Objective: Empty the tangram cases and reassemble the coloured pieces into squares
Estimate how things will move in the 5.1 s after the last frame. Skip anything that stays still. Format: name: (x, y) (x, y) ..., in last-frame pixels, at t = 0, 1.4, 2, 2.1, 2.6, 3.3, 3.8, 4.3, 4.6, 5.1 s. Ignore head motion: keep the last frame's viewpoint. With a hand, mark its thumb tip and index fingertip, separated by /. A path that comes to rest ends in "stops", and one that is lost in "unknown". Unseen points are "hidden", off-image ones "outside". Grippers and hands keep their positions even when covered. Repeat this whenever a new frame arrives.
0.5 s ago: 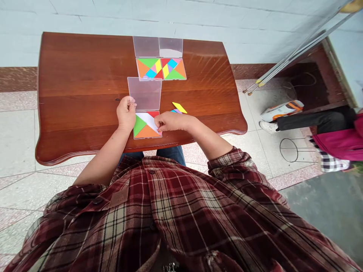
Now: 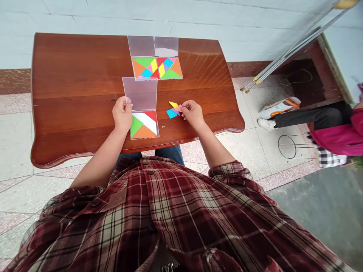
red triangle piece: (152, 115) (181, 104) (185, 112) stops
large orange triangle piece: (145, 133) (145, 133) (144, 132) (144, 133) (163, 115) (189, 102) stops
large green triangle piece: (136, 125) (136, 125) (136, 125) (136, 125) (136, 125) (136, 125) (136, 127) (136, 124) (190, 90) (184, 99)
left hand: (131, 101)/(129, 102) (131, 102)/(129, 101) (131, 102)/(130, 100) (131, 102)/(130, 100) (131, 102)/(130, 101) (131, 102)/(130, 101) (129, 103)/(129, 103) (127, 102)/(127, 102) (125, 102)/(126, 102) (124, 103)/(125, 100)
right hand: (181, 107)/(183, 108) (184, 106)/(180, 107) (145, 135)/(147, 127) (145, 135)/(147, 126) (165, 115)/(171, 117) (188, 98)/(190, 97) (136, 129)/(138, 120) (139, 121)/(141, 121) (192, 90)/(192, 91) (188, 94)/(186, 94)

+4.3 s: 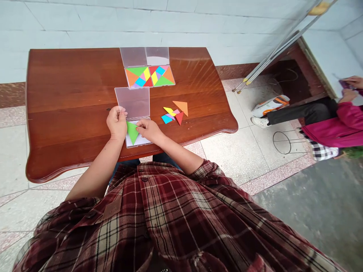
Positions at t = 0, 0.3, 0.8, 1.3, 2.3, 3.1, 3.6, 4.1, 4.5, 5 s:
red triangle piece: (180, 118) (180, 118) (180, 118) (180, 118) (180, 119) (186, 118) (162, 125) (151, 132) (150, 136) (148, 138)
large green triangle piece: (132, 132) (182, 96) (178, 104) stops
right hand: (136, 128)/(137, 129) (185, 96)/(185, 97) (182, 100)/(180, 99) (188, 109)/(186, 107) (176, 119)/(179, 116) (186, 120)/(184, 120) (163, 126)/(165, 124) (153, 130)/(155, 129) (154, 134)/(155, 135) (152, 140)/(152, 142)

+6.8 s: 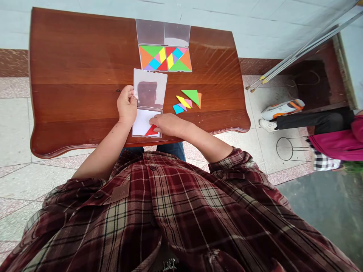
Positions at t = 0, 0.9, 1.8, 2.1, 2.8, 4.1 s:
red triangle piece: (151, 131) (153, 133) (155, 134) (155, 134) (158, 128) (158, 128)
clear plastic tangram case: (149, 109) hidden (148, 109) (147, 109) (142, 105) (142, 105)
right hand: (155, 130)/(153, 127) (158, 128)/(155, 132) (158, 131)/(157, 133) (160, 132)/(157, 134) (199, 100)/(199, 96) (193, 93)/(192, 94)

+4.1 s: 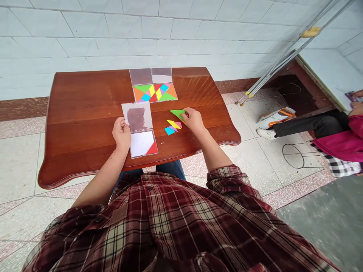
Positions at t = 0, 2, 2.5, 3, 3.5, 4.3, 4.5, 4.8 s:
large green triangle piece: (178, 114) (164, 129) (162, 131) (151, 133) (137, 142) (134, 139) stops
right hand: (183, 116)/(183, 117) (166, 127)/(168, 123) (163, 130)/(165, 126) (152, 131)/(157, 129) (140, 136)/(138, 136) (141, 138)/(138, 140) (147, 134)/(143, 135) (185, 119)/(185, 115)

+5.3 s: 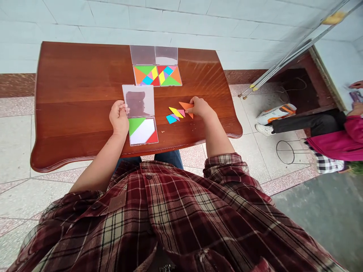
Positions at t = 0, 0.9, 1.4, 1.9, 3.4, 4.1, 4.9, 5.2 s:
large orange triangle piece: (187, 108) (168, 116) (143, 133) (146, 127) (186, 116) stops
right hand: (187, 113)/(190, 105) (170, 112)/(174, 113) (151, 129)/(149, 134) (152, 125)/(150, 128) (138, 131)/(136, 120) (143, 131)/(140, 124) (149, 125)/(145, 121) (148, 125)/(144, 122)

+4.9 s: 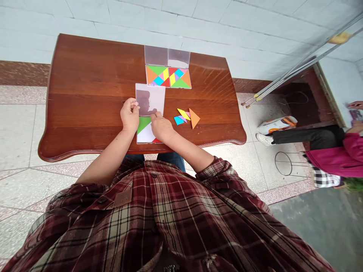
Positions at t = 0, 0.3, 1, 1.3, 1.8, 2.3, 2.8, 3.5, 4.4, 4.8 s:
right hand: (156, 123)/(152, 120) (155, 124)/(151, 121) (154, 125)/(154, 122) (155, 121)/(155, 119) (151, 123)/(152, 121) (146, 121)/(149, 123) (146, 116)/(145, 118) (144, 133)/(146, 123) (146, 130)/(148, 123) (148, 126)/(149, 125)

